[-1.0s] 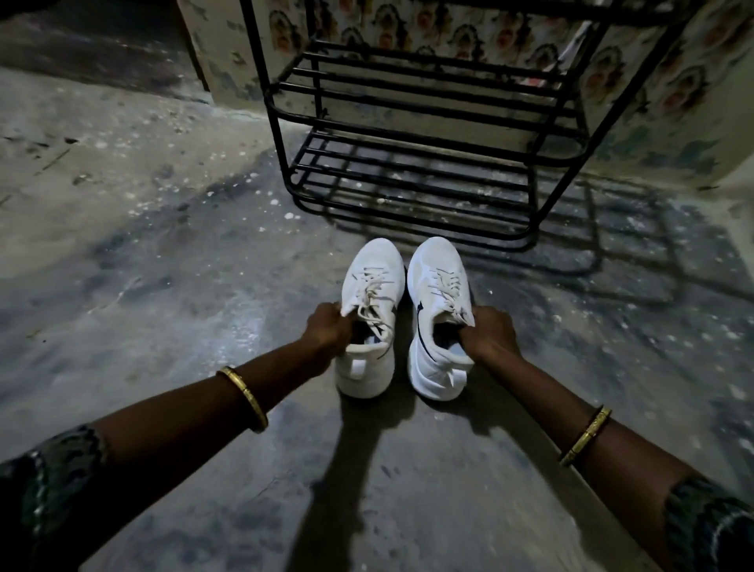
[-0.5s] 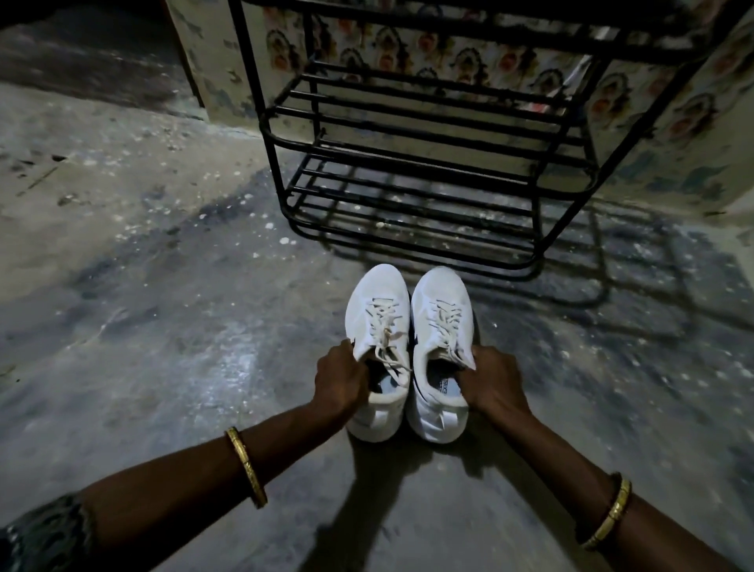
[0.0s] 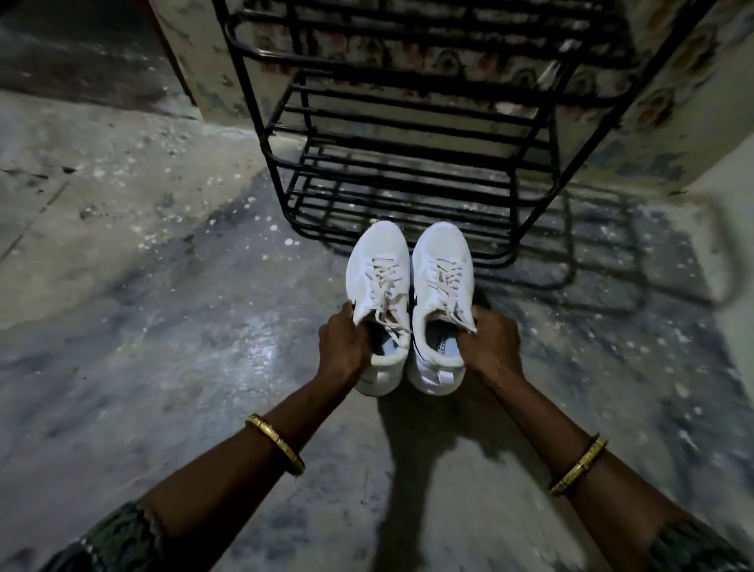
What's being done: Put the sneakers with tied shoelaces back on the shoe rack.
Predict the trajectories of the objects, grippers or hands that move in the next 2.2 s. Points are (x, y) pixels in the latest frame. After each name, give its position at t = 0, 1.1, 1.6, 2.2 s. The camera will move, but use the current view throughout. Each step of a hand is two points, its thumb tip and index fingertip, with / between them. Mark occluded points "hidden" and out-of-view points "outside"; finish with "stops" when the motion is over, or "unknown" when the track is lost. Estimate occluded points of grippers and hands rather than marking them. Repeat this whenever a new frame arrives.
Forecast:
white sneaker: (379, 307) outside outside outside
white sneaker: (442, 307) outside outside outside
left hand: (363, 322)/(370, 317) outside outside outside
right hand: (459, 334)/(456, 324) outside outside outside/(507, 9)

